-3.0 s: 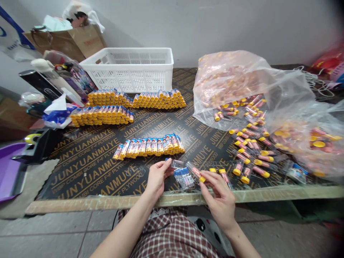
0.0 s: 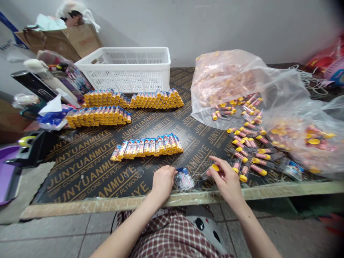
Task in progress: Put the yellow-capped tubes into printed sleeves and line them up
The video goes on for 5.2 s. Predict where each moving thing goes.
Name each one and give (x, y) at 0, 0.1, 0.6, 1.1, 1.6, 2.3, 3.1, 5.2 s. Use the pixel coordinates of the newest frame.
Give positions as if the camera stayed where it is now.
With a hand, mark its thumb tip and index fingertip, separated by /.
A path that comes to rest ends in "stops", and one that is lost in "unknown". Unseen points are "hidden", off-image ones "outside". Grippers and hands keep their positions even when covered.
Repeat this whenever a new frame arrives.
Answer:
yellow-capped pink tube: (212, 170) (210, 171) (207, 172) (206, 173) (194, 175) (195, 169) (185, 182) hidden
blue printed sleeve: hidden hidden hidden (183, 176) (181, 172) (173, 162) (182, 176) hidden
left hand: (175, 171)/(175, 175) (175, 172)/(175, 175) (174, 171)/(175, 174) (175, 171)/(177, 170) (172, 169)/(174, 168) (171, 160)/(169, 162) (183, 171)/(182, 168) (175, 171)/(172, 171)
right hand: (211, 167)/(209, 158) (212, 167)/(208, 161) (209, 169)/(205, 166) (209, 171)/(205, 167) (198, 177)/(194, 174) (202, 181)/(200, 172) (193, 187)/(190, 170) (223, 182)/(226, 165)

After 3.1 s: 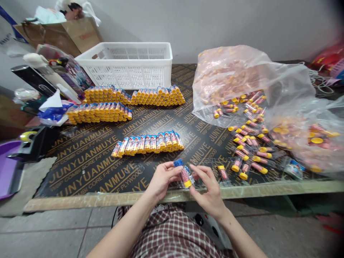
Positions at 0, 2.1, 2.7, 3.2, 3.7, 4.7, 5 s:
yellow-capped pink tube: (223, 173) (223, 173) (211, 165) (193, 168) (184, 176) (190, 184) (190, 184)
blue printed sleeve: hidden (183, 173) (176, 161) (175, 161) (179, 168) (187, 177) (188, 177)
left hand: (184, 168)/(183, 165) (175, 168)/(173, 168) (176, 161)/(174, 161) (171, 155)/(171, 161) (178, 161)/(175, 157) (193, 177)/(193, 178) (192, 176)/(193, 178)
right hand: (194, 184)/(191, 166) (224, 179)/(227, 162) (213, 168)/(211, 158) (202, 181)/(198, 170) (194, 183)/(187, 176) (194, 194)/(192, 165) (194, 194)/(193, 164)

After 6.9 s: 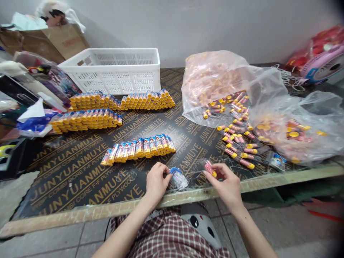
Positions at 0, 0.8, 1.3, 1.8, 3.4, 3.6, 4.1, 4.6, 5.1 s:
yellow-capped pink tube: (210, 170) (189, 172) (176, 180) (182, 187) hidden hidden hidden hidden hidden
blue printed sleeve: (177, 177) (169, 166) (171, 172) (179, 179) hidden hidden hidden hidden hidden
yellow-capped pink tube: hidden (213, 167) (213, 167) (213, 167) (213, 167) (213, 167) (237, 147) (209, 167) (192, 171)
blue printed sleeve: hidden hidden hidden hidden (178, 178) (178, 178) (180, 177) (178, 177) (170, 167)
left hand: (170, 174)/(169, 176) (163, 161)/(164, 165) (171, 165)/(169, 163) (184, 180)/(185, 182) unknown
right hand: (207, 171)/(211, 168) (194, 181)/(193, 171) (187, 187)/(179, 178) (188, 196)/(182, 167) (272, 140)/(269, 133) (285, 126)/(292, 117) (225, 152)/(221, 149) (201, 167)/(201, 166) (198, 178)/(195, 171)

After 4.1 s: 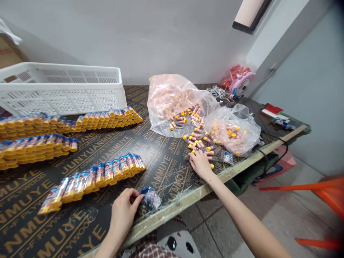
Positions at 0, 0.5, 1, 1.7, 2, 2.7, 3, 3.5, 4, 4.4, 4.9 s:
yellow-capped pink tube: (192, 155) (167, 182) (150, 191) (139, 201) (135, 207) (139, 214) (139, 213) (80, 190) hidden hidden hidden
blue printed sleeve: (150, 197) (149, 197) (138, 190) (136, 191) (138, 197) (146, 202) (146, 201) (82, 183) hidden hidden hidden
yellow-capped pink tube: hidden hidden hidden hidden hidden hidden hidden (186, 138) (179, 143) (173, 147) (168, 151)
blue printed sleeve: hidden hidden hidden hidden hidden hidden hidden (141, 201) (141, 201) (148, 200) (144, 199)
left hand: (142, 194)/(139, 201) (140, 195)/(141, 198) (137, 193)/(132, 191) (127, 185)/(129, 190) (135, 189)/(137, 187) (151, 204)/(153, 201) (150, 204)/(153, 201) (94, 181)/(85, 179) (87, 174)/(88, 179) (142, 195)/(140, 196) (143, 199)/(141, 194)
right hand: (189, 159)/(187, 157) (169, 180)/(168, 179) (165, 194)/(162, 187) (157, 206)/(150, 195) (156, 206)/(146, 196) (157, 219)/(146, 188) (157, 220)/(147, 187) (183, 144)/(189, 136) unknown

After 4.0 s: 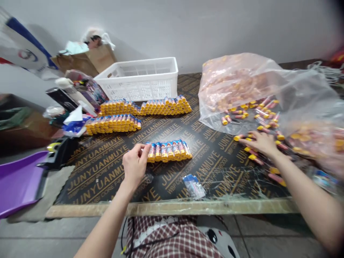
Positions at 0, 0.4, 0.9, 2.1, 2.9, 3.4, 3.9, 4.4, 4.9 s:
yellow-capped pink tube: (236, 141) (226, 144) (219, 147) (194, 189) (199, 199) (148, 161) (142, 155) hidden hidden
blue printed sleeve: (193, 186) (196, 187) (195, 185) (189, 179) (197, 190) (147, 156) (141, 151) hidden hidden
left hand: (154, 148)/(152, 152) (188, 181)/(186, 180) (191, 184)/(188, 179) (188, 174)/(185, 170) (203, 191)/(201, 193) (151, 156)/(148, 157) (144, 144)/(140, 147) (188, 182)/(185, 182) (188, 183)/(187, 187)

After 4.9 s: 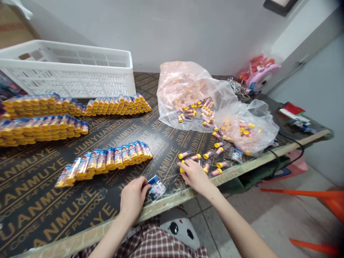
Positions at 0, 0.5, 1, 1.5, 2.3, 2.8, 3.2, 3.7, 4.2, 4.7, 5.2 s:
yellow-capped pink tube: (185, 169) (169, 176) (161, 179) (151, 190) (158, 200) (159, 201) (146, 191) (114, 153) (112, 156) stops
blue printed sleeve: (156, 186) (143, 176) (142, 177) (144, 181) (156, 192) (156, 192) (144, 184) (114, 148) (112, 152) stops
yellow-capped pink tube: hidden hidden (183, 177) (183, 177) (183, 177) (183, 177) (183, 177) (183, 177) (183, 174) (179, 176) (170, 176)
blue printed sleeve: hidden hidden hidden hidden hidden hidden hidden (153, 188) (155, 186) (154, 187) (144, 178)
left hand: (148, 185)/(147, 189) (143, 179)/(138, 175) (135, 173)/(137, 178) (143, 177)/(142, 174) (157, 192)/(157, 194) (158, 194)/(157, 192) (145, 182)/(143, 182) (120, 147)/(117, 143) (151, 184)/(147, 183) (148, 184)/(147, 185) (146, 179)/(140, 174)
right hand: (184, 172)/(178, 167) (174, 184)/(173, 176) (169, 191)/(167, 181) (160, 197)/(153, 191) (164, 209)/(154, 180) (164, 210)/(156, 180) (161, 200)/(162, 169) (175, 182)/(173, 168) (182, 178)/(176, 172) (180, 171)/(176, 159) (172, 178)/(171, 174)

